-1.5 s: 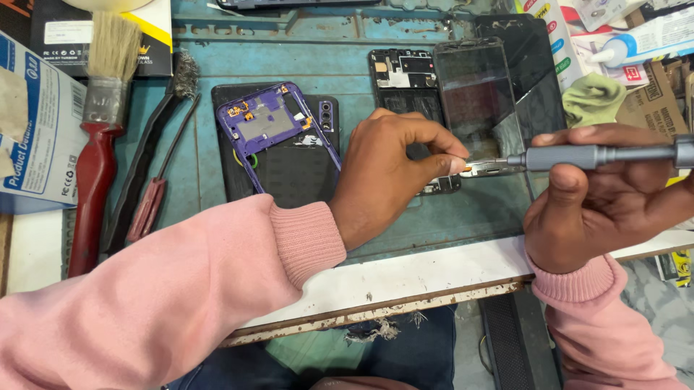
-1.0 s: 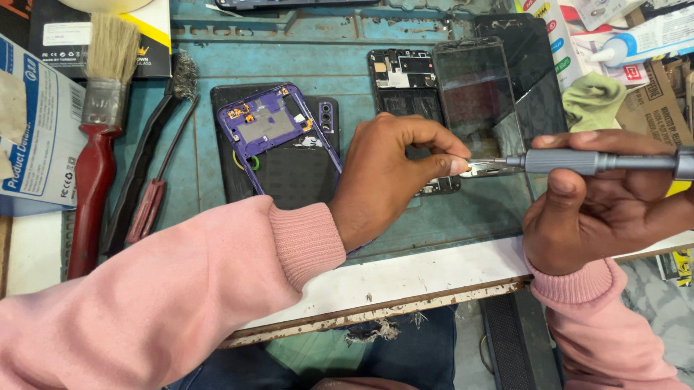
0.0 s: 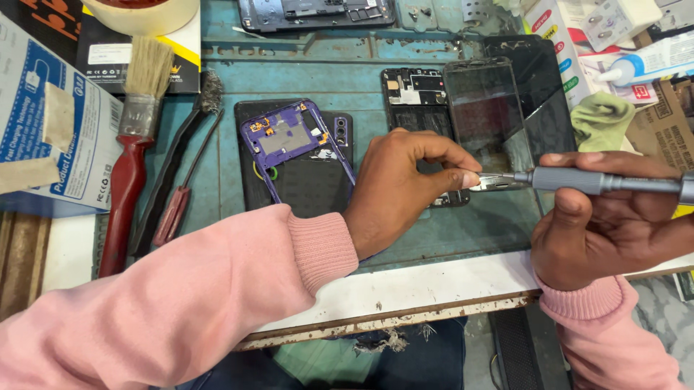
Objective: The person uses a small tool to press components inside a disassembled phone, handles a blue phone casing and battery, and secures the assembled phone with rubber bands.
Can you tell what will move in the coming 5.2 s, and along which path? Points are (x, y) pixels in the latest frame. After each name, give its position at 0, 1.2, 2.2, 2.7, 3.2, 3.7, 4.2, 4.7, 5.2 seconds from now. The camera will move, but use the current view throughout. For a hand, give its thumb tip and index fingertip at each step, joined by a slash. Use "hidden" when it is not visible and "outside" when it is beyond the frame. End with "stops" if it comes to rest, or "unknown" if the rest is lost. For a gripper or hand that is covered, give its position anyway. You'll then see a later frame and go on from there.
grey precision screwdriver: (596, 182) (596, 185) (588, 164) (592, 134) (583, 143) (589, 148) (597, 150) (525, 118) (500, 119)
left hand: (473, 180)/(473, 169) (477, 183)/(473, 173) (475, 173)/(468, 166) (467, 160)/(464, 147) (468, 161)/(465, 149) (471, 166)/(467, 152) (471, 164)/(465, 153) (447, 137)/(449, 124) (447, 136)/(449, 123)
right hand: (573, 185)/outside (575, 188)/outside (533, 171)/(692, 157) (532, 152)/(693, 126) (528, 157)/(674, 131) (532, 158)/(688, 138) (538, 155)/outside (513, 135)/(590, 49) (491, 139)/(522, 56)

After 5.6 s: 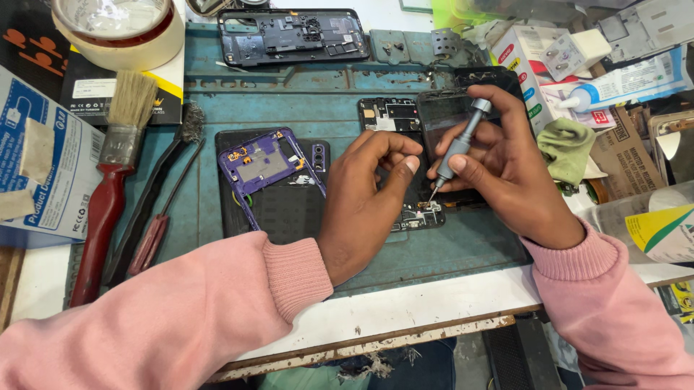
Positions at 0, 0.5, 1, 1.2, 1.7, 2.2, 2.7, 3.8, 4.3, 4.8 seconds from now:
right hand: (454, 161)/(471, 91) (455, 159)/(471, 90) (452, 159)/(470, 91) (454, 159)/(470, 91) (453, 159)/(470, 91) (451, 160)/(472, 90) (451, 163)/(474, 91) (448, 176)/(481, 102) (448, 175)/(480, 104) (445, 180)/(478, 106)

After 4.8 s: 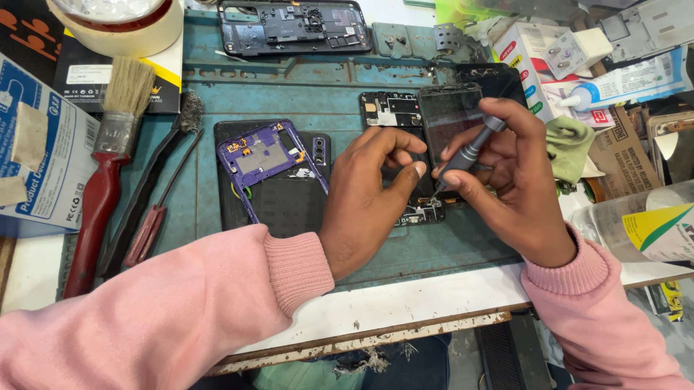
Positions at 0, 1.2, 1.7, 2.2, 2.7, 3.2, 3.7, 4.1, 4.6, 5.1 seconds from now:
grey precision screwdriver: (467, 155) (467, 163) (464, 166) (479, 158) (505, 147) (515, 149) (521, 150) (519, 162) (506, 171) (519, 167)
left hand: (419, 171)/(418, 150) (437, 193)/(432, 169) (407, 192)/(420, 167) (412, 201)/(424, 174) (436, 215)/(431, 202) (436, 205)/(431, 197) (436, 205)/(431, 198) (432, 208)/(427, 201) stops
right hand: (449, 178)/(486, 103) (466, 178)/(490, 113) (462, 184)/(482, 119) (472, 175)/(505, 112) (497, 163)/(551, 97) (506, 156)/(566, 103) (512, 160)/(579, 105) (508, 172)/(579, 119) (478, 194)/(562, 134) (489, 188)/(583, 132)

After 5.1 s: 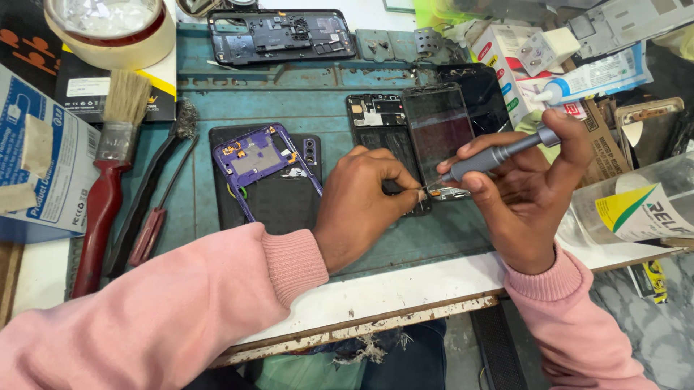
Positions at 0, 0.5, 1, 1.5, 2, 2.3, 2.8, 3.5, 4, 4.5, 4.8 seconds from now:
grey precision screwdriver: (491, 158) (494, 159) (495, 160) (493, 161) (497, 174) (476, 175) (467, 171) (462, 172) stops
left hand: (415, 199)/(413, 194) (418, 200)/(414, 195) (420, 203)/(417, 196) (418, 203)/(419, 195) (397, 185)/(404, 172) (374, 173)/(391, 150) (373, 171)/(391, 153) stops
right hand: (466, 179)/(544, 124) (468, 179)/(548, 121) (470, 180)/(546, 122) (469, 184)/(547, 126) (472, 191)/(550, 139) (453, 196)/(516, 146) (448, 191)/(501, 145) (443, 191)/(491, 137) stops

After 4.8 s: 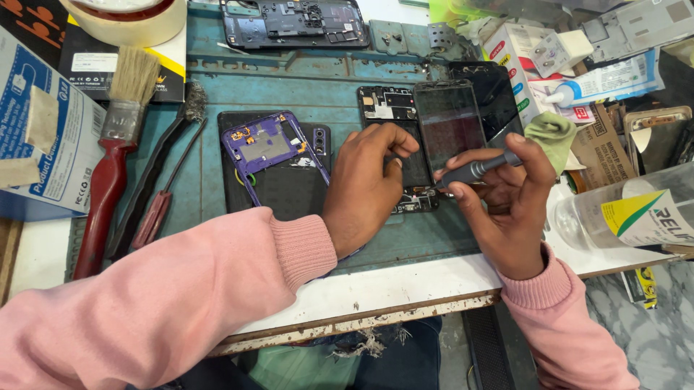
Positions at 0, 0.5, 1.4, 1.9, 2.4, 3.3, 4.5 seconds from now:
grey precision screwdriver: (474, 170) (472, 170) (471, 169) (477, 183) (479, 174) (475, 183) (485, 180)
left hand: (388, 168)/(409, 150) (389, 168)/(410, 151) (392, 169)/(411, 152) (391, 178)/(415, 166) (395, 177)/(416, 171) (405, 177)/(420, 177) (406, 176)/(420, 179)
right hand: (454, 189)/(509, 138) (450, 193)/(508, 139) (454, 190)/(504, 138) (455, 197)/(512, 147) (452, 187)/(508, 136) (455, 203)/(508, 156) (469, 196)/(507, 143)

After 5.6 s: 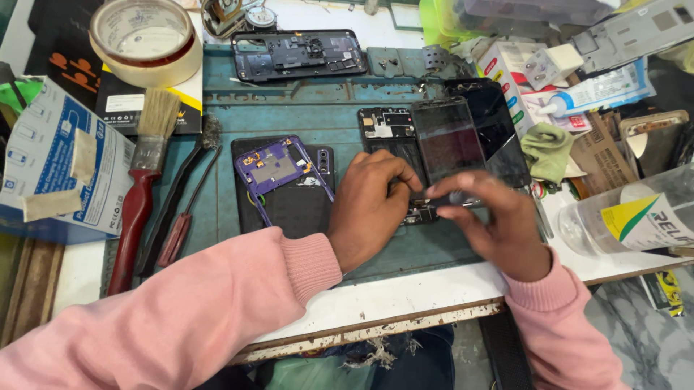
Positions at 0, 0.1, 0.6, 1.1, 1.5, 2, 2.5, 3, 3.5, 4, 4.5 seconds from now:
grey precision screwdriver: (459, 197) (461, 185) (458, 191) (462, 184) (460, 184) (462, 181) (479, 174) (471, 177) (470, 186) (481, 183) (465, 188)
left hand: (399, 188)/(412, 187) (398, 188)/(413, 189) (399, 185)/(412, 187) (399, 193)/(413, 185) (395, 199)/(412, 182) (394, 199)/(413, 185) (404, 202)/(417, 196) stops
right hand: (442, 210)/(467, 168) (445, 203)/(474, 150) (444, 204)/(469, 161) (450, 198)/(481, 148) (456, 199)/(485, 153) (448, 203)/(484, 151) (459, 182)/(505, 140) (451, 192)/(493, 148) (452, 197)/(495, 157) (454, 198)/(503, 161) (446, 202)/(490, 159)

